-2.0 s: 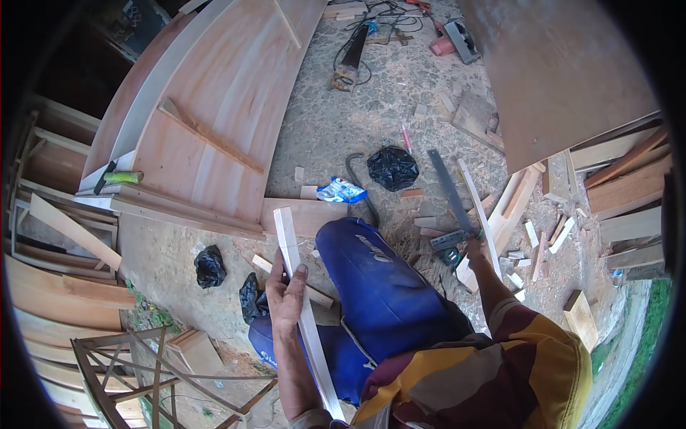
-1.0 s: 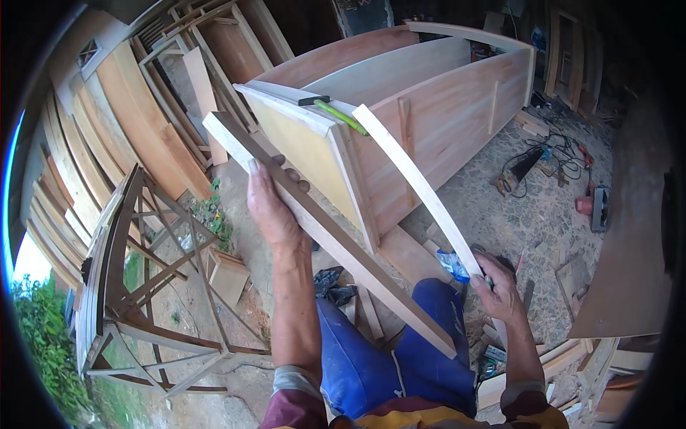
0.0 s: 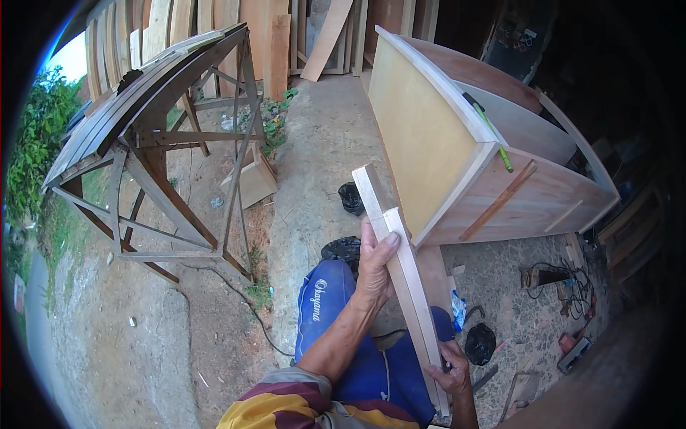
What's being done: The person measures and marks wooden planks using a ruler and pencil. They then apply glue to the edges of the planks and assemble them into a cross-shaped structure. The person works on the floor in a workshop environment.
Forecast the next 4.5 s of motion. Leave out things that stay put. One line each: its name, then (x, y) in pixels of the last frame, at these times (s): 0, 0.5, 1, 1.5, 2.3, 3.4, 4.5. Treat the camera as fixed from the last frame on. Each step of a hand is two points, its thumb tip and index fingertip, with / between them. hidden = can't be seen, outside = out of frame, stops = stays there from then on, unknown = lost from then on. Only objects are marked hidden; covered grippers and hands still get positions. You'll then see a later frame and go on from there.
long wide wooden plank: (401, 281) (397, 289) (400, 287) (423, 294) (426, 291) (367, 317) (367, 310)
shorter narrow wooden strip: (417, 287) (414, 306) (416, 302) (436, 299) (440, 297) (385, 319) (358, 297)
green pencil: (445, 365) (443, 384) (445, 375) (453, 371) (456, 365) (390, 335) (410, 325)
left hand: (395, 235)/(385, 212) (393, 273)/(390, 233) (390, 257)/(387, 230) (451, 255)/(395, 203) (455, 245)/(413, 201) (290, 240)/(290, 245) (286, 269)/(292, 269)
right hand: (426, 367)/(434, 340) (423, 382)/(430, 365) (425, 377)/(431, 358) (433, 373)/(439, 353) (437, 370)/(439, 349) (404, 337)/(410, 328) (411, 330)/(413, 313)

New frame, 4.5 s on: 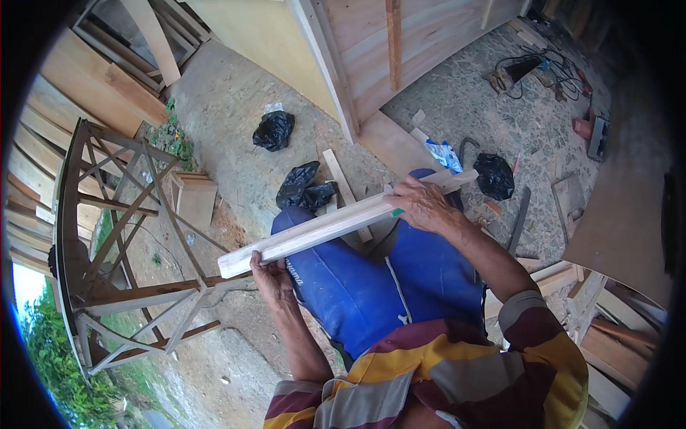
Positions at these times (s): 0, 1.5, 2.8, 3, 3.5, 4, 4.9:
shorter narrow wooden strip: (327, 225) (344, 223) stops
blue and white glue packet: (444, 157) (477, 178) (405, 226) (404, 228) (404, 222) (407, 218) (403, 223)
small wooden spreader stick: (487, 247) (487, 247) (487, 247) (483, 250) (490, 235) (448, 206) (434, 215)
green pencil: (398, 212) hidden (483, 217) stops
left hand: (252, 254)/(261, 246) (373, 257)/(365, 241) (396, 231)/(391, 221) (400, 230)/(396, 219) (407, 228)/(401, 222) (412, 225)/(405, 218) (401, 230)/(398, 223)
right hand: (402, 217)/(390, 200) (485, 188)/(481, 190) (484, 248)/(489, 245) (486, 263)/(490, 257) (484, 250)/(489, 240) (454, 227)/(453, 216) (443, 235)/(438, 228)

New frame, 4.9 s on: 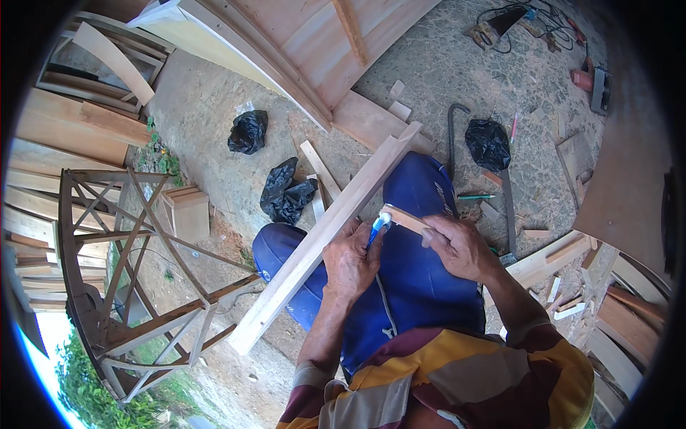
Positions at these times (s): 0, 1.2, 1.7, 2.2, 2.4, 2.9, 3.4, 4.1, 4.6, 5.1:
shorter narrow wooden strip: (312, 239) (312, 239) (330, 222) (356, 197) (352, 210) (348, 219) (337, 220) (337, 209) (327, 204) (324, 196)
blue and white glue packet: (378, 228) (422, 210) (534, 185) (518, 214) stops
small wooden spreader stick: (408, 221) (473, 178) (554, 198) (499, 172) (452, 138) (393, 109) (383, 113) (388, 71) (361, 135) (364, 140)
left hand: (380, 231)/(377, 224) (394, 222)/(377, 195) (334, 244)/(324, 223) (330, 263)/(331, 260) (329, 270)/(340, 252) (316, 283)/(342, 270) (310, 285)/(337, 269) (309, 280)/(331, 256) (303, 268)/(328, 248) (297, 261)/(326, 240)
right hand: (428, 233)/(423, 224) (448, 210)/(461, 194) (535, 194)/(544, 201) (499, 182)/(493, 176) (461, 152)/(450, 133) (409, 126)/(400, 106) (410, 131)/(395, 109) (411, 91)/(395, 71) (390, 140)/(371, 121) (392, 154)/(374, 131)

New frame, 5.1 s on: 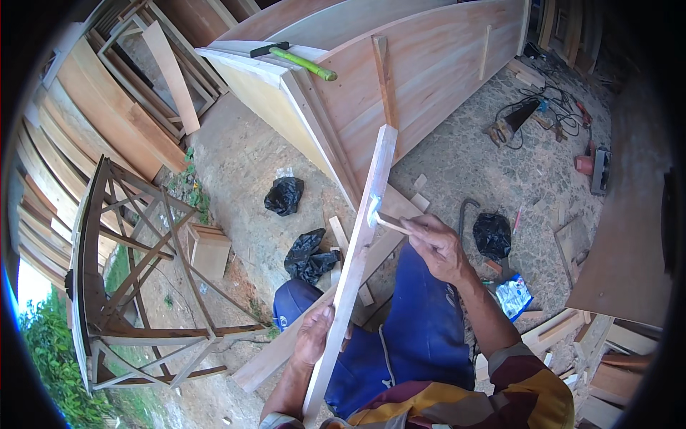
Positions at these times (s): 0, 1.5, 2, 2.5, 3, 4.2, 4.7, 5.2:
shorter narrow wooden strip: (355, 263) (348, 258) (346, 260) (355, 258) (361, 258) (372, 254) (379, 248) (368, 249)
small wooden spreader stick: (393, 224) (364, 271) (365, 297) (364, 307) (377, 299) (366, 335) (367, 357) (399, 277)
left hand: (324, 309)/(348, 299) (332, 268)/(348, 258) (335, 250)/(353, 251) (351, 228)/(368, 235) (362, 212)/(378, 210) (378, 193)/(392, 198) (384, 189)/(396, 195) (371, 217)/(382, 221)
right hand: (412, 238)/(402, 219) (387, 279)/(373, 267) (388, 302)/(375, 288) (384, 313)/(371, 300) (395, 313)/(382, 296) (387, 346)/(371, 334) (386, 363)/(368, 352) (409, 304)/(403, 280)

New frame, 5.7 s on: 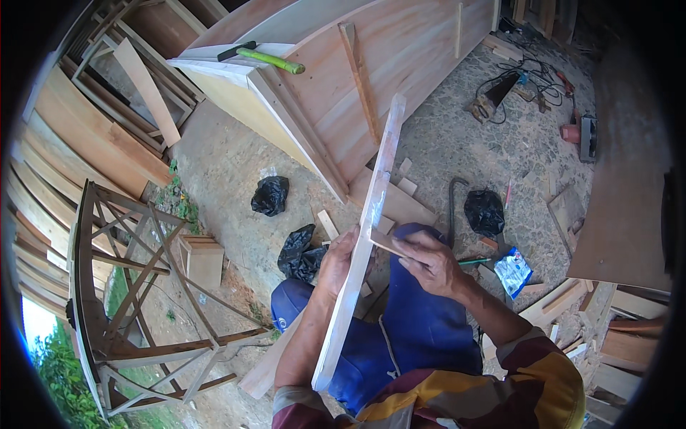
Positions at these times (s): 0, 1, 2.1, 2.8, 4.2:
shorter narrow wooden strip: (364, 241) (363, 237) (368, 241) (350, 247) (351, 251)
small wooden spreader stick: (388, 242) (391, 240) (416, 152) (395, 207) (392, 199)
left hand: (351, 226)/(364, 232) (345, 234)/(362, 244) (343, 268)/(363, 248) (331, 273)/(342, 251) (325, 287)/(340, 264)
right hand: (405, 259)/(393, 238) (408, 261)/(395, 241) (430, 178)/(421, 150) (418, 213)/(403, 191) (415, 210)/(402, 189)

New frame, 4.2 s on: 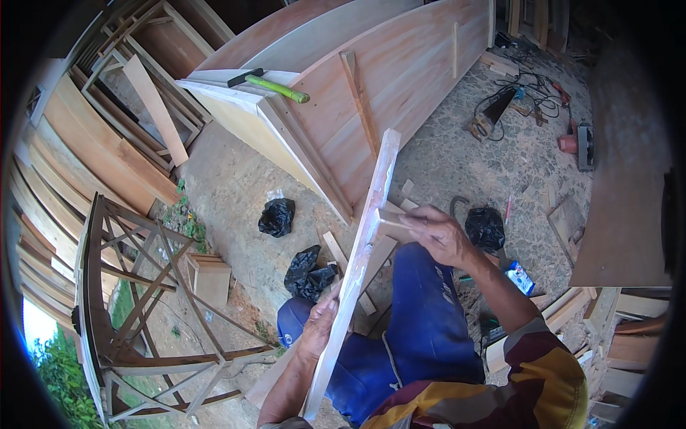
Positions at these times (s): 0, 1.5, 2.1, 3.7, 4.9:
long wide wooden plank: (300, 349) (300, 349) (300, 349) (289, 312) (264, 315)
shorter narrow wooden strip: (356, 268) (309, 273) (295, 314) (321, 272) (288, 292)
small wooden spreader stick: (394, 219) (485, 264) hidden hidden hidden
left hand: (332, 302)/(346, 281) (300, 316)/(295, 285) (313, 315)/(306, 295) (260, 310)/(267, 288) (244, 301)/(246, 282)
right hand: (417, 229)/(404, 209) (472, 283)/(476, 266) (333, 295)/(310, 287) (398, 291)/(387, 275) (374, 304)/(367, 288)

